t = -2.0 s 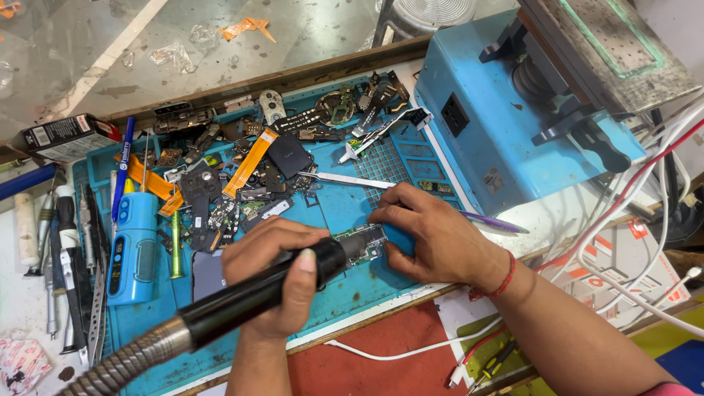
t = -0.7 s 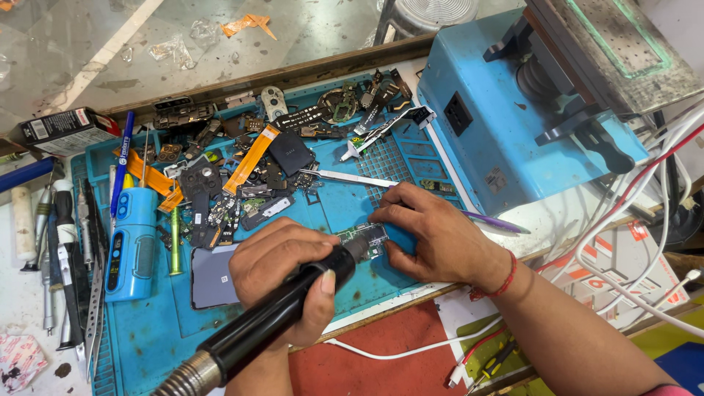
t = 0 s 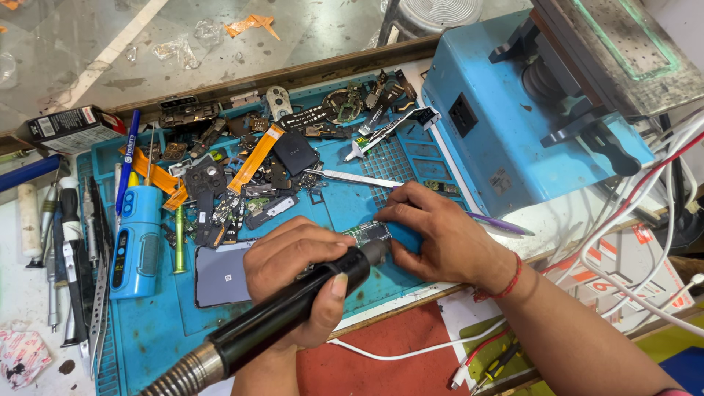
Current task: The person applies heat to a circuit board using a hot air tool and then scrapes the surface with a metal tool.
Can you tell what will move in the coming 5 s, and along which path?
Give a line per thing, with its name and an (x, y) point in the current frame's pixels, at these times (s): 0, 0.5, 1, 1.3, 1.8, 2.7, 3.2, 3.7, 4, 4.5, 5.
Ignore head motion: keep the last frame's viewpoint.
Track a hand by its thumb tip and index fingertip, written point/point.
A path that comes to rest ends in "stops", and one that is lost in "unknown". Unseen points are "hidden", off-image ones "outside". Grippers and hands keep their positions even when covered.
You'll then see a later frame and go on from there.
black hot air gun with metal hose: (288, 309) (291, 310) (250, 301) (235, 306) (243, 298) (246, 301) (248, 296) (240, 308) (245, 313) (238, 315) (238, 315)
left hand: (346, 276)/(339, 254) (343, 273)/(334, 246) (300, 257)/(296, 240) (292, 273)/(297, 250) (298, 260)/(300, 245) (301, 263)/(302, 249) (303, 255)/(300, 237) (302, 270)/(302, 248) (310, 289)/(312, 262) (300, 287)/(301, 259) (302, 277)/(300, 253)
right hand: (393, 248)/(379, 219) (392, 248)/(379, 217) (388, 258)/(369, 217) stops

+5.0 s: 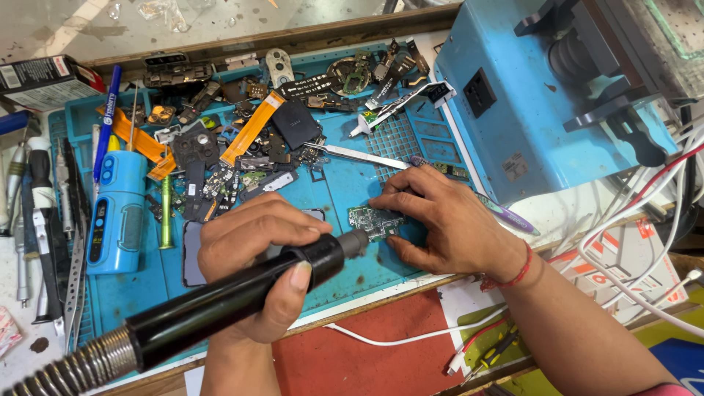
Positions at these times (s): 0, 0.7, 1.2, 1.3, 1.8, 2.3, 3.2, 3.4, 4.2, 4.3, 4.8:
black hot air gun with metal hose: (238, 297) (237, 296) (252, 284) (250, 289) (248, 290) (245, 281) (244, 334) (242, 343) (253, 323) (254, 321) (251, 328)
small green circuit board: (375, 222) (375, 222) (376, 226) (376, 226) (376, 226) (376, 228) (389, 242) (388, 242) (381, 233) stops
left hand: (309, 259)/(305, 233) (310, 256)/(306, 230) (319, 249)/(310, 231) (319, 256)/(313, 236) (317, 251)/(309, 231) (314, 247)/(309, 226) (283, 288)/(293, 268) (278, 292)/(288, 266) (299, 276)/(307, 258) (304, 274)/(310, 258) (300, 272)/(305, 256)
right hand: (396, 246)/(375, 205) (396, 246)/(376, 205) (396, 245)/(375, 206) (398, 246)/(377, 207) (397, 246)/(377, 207) (397, 246)/(376, 205) (412, 255)/(387, 222) (413, 255)/(386, 222) (404, 247)/(378, 214) stops

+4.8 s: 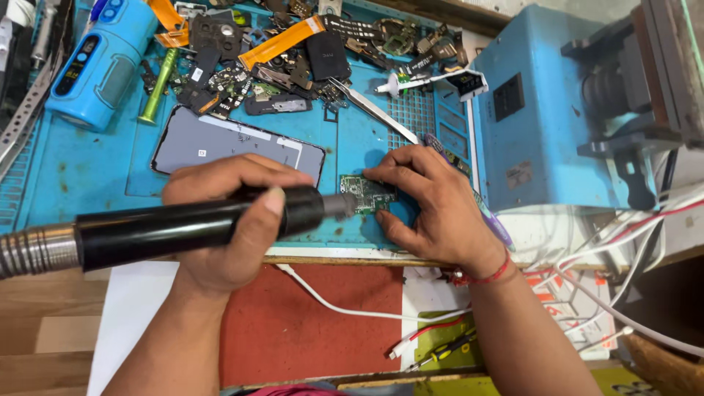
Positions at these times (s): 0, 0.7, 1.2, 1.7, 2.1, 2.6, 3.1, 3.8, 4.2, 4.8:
black hot air gun with metal hose: (204, 227) (219, 249) (207, 238) (203, 240) (200, 239) (223, 231) (216, 226) (184, 232) (226, 248) (204, 229)
small green circuit board: (367, 195) (369, 196) (366, 198) (365, 199) (366, 200) (364, 204) (364, 202) (373, 205) stops
left hand: (274, 188)/(284, 179) (304, 217)/(301, 199) (281, 196)/(283, 189) (274, 195)/(273, 185) (274, 202)/(279, 191) (269, 201)/(262, 203) (263, 194)/(260, 196) (251, 198)/(258, 196) (288, 220)/(294, 202) (266, 187)/(274, 172)
right hand: (383, 218)/(370, 174) (385, 221)/(373, 176) (381, 221)/(372, 179) (381, 222)/(369, 180) (380, 223)/(370, 181) (380, 226)/(371, 184) (380, 226)/(370, 182) (391, 227)/(379, 182) (400, 223)/(388, 180) (395, 225)/(384, 182)

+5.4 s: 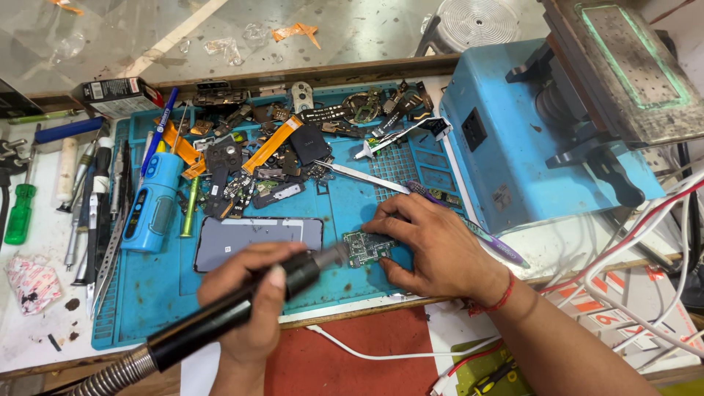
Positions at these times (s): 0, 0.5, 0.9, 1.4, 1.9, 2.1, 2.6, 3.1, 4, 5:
left hand: (278, 272)/(285, 259) (274, 263)/(279, 247) (292, 286)/(295, 265) (294, 279)/(298, 264) (276, 262)/(281, 248) (291, 274)/(295, 257) (286, 274)/(295, 259) (273, 262)/(280, 249) (290, 291)/(298, 273) (292, 277)/(295, 261)

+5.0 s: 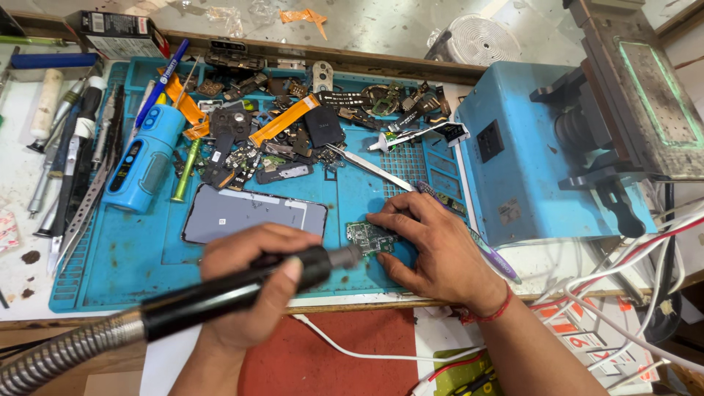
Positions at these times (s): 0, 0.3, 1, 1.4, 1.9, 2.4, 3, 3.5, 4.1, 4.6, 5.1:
black hot air gun with metal hose: (238, 291) (243, 296) (232, 289) (228, 281) (205, 275) (219, 281) (203, 292) (211, 293) (228, 288) (232, 268) (229, 274)
left hand: (298, 265)/(300, 249) (304, 269)/(304, 251) (292, 260)/(297, 241) (281, 241)/(286, 228) (258, 235)/(267, 221) (272, 244)/(279, 233) (266, 256)/(278, 241) (272, 261)/(282, 248) (275, 261)/(283, 247) (262, 242)/(271, 232) (273, 248)/(280, 233)

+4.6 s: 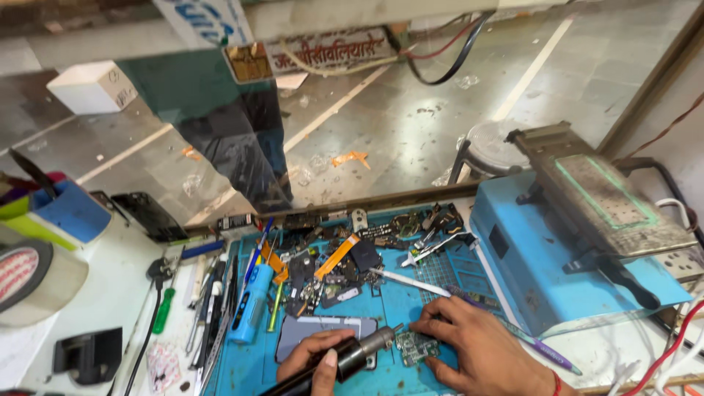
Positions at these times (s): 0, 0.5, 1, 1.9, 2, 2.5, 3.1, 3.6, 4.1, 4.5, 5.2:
black hot air gun with metal hose: (311, 376) (307, 380) (283, 385) outside (300, 391) (299, 387) (300, 389) (288, 388) (292, 382) (310, 386) (299, 385)
left hand: (331, 350)/(338, 341) (337, 354)/(343, 340) (318, 348)/(324, 337) (340, 365)/(339, 352) (334, 358)/(337, 346) (337, 363)/(341, 350) (334, 359)/(339, 353) (323, 356)/(330, 349) (325, 349)/(333, 342) (345, 362)/(349, 354) (338, 356)/(341, 350)
right hand: (436, 366)/(415, 330) (435, 356)/(419, 321) (426, 364)/(408, 325) (424, 368)/(406, 330) (425, 367)/(408, 330) (429, 365)/(411, 330) (423, 369)/(405, 334) stops

